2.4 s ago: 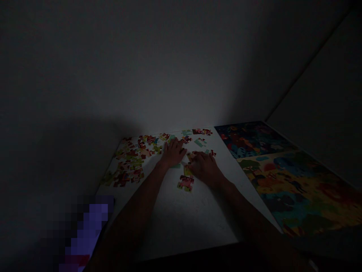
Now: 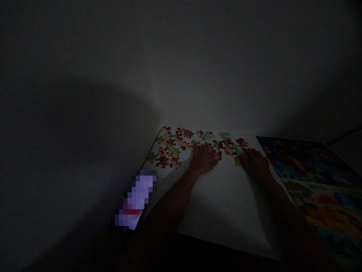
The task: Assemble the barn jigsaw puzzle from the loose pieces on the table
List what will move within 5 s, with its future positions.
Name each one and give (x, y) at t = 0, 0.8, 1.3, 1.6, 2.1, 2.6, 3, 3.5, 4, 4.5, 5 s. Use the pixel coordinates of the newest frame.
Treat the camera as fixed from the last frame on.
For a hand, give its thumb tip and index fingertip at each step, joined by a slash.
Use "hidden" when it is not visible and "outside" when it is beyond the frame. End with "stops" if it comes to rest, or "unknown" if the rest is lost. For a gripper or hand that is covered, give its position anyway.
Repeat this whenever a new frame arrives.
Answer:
plain mint-green puzzle piece: hidden hidden (197, 170) (197, 170) (197, 170) (197, 170) (197, 170) (200, 172) (200, 185) (201, 191) (208, 187)
mint puzzle piece with dark red roof edge: hidden hidden hidden hidden hidden hidden hidden (233, 182) (235, 188) (232, 180) (234, 168)
left hand: (217, 160)/(214, 151) (211, 158)/(212, 151) (179, 180)/(172, 169) (180, 176)/(171, 167) (192, 184)/(190, 173) (181, 181)/(183, 173) (177, 179)/(181, 173) (201, 189)/(203, 178) (200, 199)/(202, 186) (201, 201)/(199, 183) (202, 203)/(205, 192)
right hand: (240, 156)/(244, 150) (238, 157)/(238, 153) (233, 166)/(230, 161) (231, 167)/(230, 160) (226, 173)/(225, 167) (233, 171)/(234, 161) (248, 168)/(247, 162) (237, 194)/(231, 183) (236, 207)/(232, 201) (231, 196)/(229, 193) (230, 192)/(228, 182)

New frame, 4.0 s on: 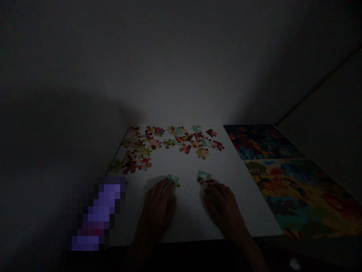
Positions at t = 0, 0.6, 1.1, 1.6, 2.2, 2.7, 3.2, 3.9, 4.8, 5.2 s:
plain mint-green puzzle piece: (173, 182) (175, 188) (181, 182) (180, 195) (182, 196) (180, 197) (178, 205) (175, 203) stops
mint puzzle piece with dark red roof edge: (205, 178) (202, 171) (204, 159) (204, 159) (204, 159) (204, 159) (204, 159) (204, 159) hidden hidden
left hand: (173, 196)/(174, 183) (174, 198)/(171, 181) (174, 200)/(177, 188) (179, 206)/(180, 197) (178, 205)/(179, 188) (178, 203)/(178, 189) (173, 202)/(175, 190) (152, 196)/(158, 196) unknown
right hand: (207, 196)/(203, 191) (202, 187)/(201, 184) (201, 182)/(200, 174) (201, 181)/(199, 175) (208, 190)/(205, 185) unknown

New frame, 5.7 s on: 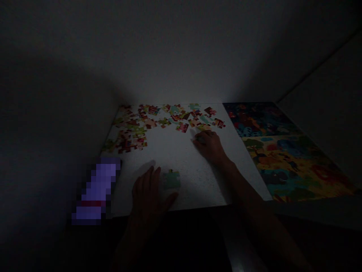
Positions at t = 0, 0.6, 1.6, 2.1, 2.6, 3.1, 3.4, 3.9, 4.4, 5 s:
plain mint-green puzzle piece: (171, 180) (171, 180) (173, 173) (170, 162) (178, 134) stops
mint puzzle piece with dark red roof edge: (199, 139) (200, 142) (199, 141) (202, 139) (202, 139) (170, 153) stops
left hand: (170, 189)/(158, 170) (167, 192)/(158, 174) (160, 170)/(165, 160) (162, 162)/(172, 156) (175, 128)/(170, 127) (179, 123)/(181, 123) (174, 122)/(179, 120) (182, 122)/(185, 126) (175, 147)/(175, 135) (169, 158)/(171, 147)
right hand: (194, 141)/(194, 137) (205, 140)/(200, 138) (200, 148)/(197, 139) (206, 145)/(200, 136) (206, 143)/(201, 135) (177, 158)/(171, 150) (192, 109)/(191, 112) (200, 113)/(197, 113) (204, 108)/(200, 110) (195, 114)/(192, 115)

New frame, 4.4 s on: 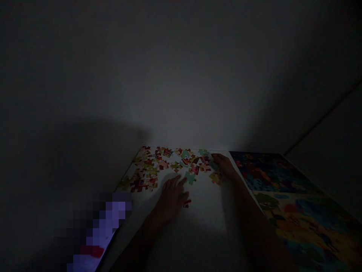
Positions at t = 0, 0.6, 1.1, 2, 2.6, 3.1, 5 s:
left hand: (185, 193)/(186, 180) (178, 205)/(181, 191) (178, 206)/(181, 193) (174, 197)/(178, 185) (186, 175)/(185, 166) (188, 175)/(186, 167) (183, 172)/(187, 167)
right hand: (213, 156)/(210, 156) (205, 160)/(203, 160) (185, 168)/(185, 161) (187, 167)/(186, 158) (191, 170)/(191, 163) (190, 167)/(194, 162) unknown

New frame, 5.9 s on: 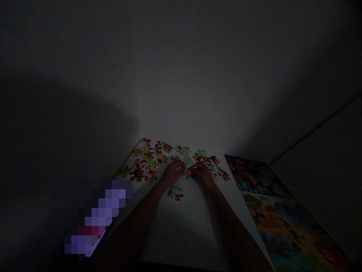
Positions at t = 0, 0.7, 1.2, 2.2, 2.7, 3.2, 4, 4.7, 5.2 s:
puzzle piece with orange barn gable: (191, 168) (190, 172) (191, 173) (188, 176) (191, 180) (188, 185) (187, 188) stops
left hand: (184, 168)/(186, 167) (186, 168)/(188, 169) (179, 187)/(182, 180) (180, 196)/(181, 187) (179, 198)/(181, 187) (180, 196)/(182, 186) stops
right hand: (191, 169)/(196, 167) (191, 171)/(190, 165) (191, 172)/(192, 167) (189, 174)/(189, 171) (190, 178)/(191, 175) (187, 182)/(189, 180) (186, 186)/(188, 184) (185, 191)/(186, 184) (185, 196)/(184, 184)

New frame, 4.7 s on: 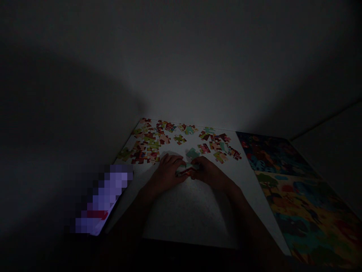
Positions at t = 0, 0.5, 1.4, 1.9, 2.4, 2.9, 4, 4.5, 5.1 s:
left hand: (186, 175)/(186, 165) (186, 175)/(186, 165) (186, 175)/(186, 165) (185, 175)/(187, 165) (185, 175)/(187, 166) (180, 172)/(182, 163) (184, 149)/(187, 145) stops
right hand: (190, 173)/(191, 165) (190, 178)/(189, 165) (189, 176)/(188, 166) (188, 174)/(187, 166) (207, 156)/(205, 154) (221, 152)/(218, 149) (217, 152)/(218, 146) unknown

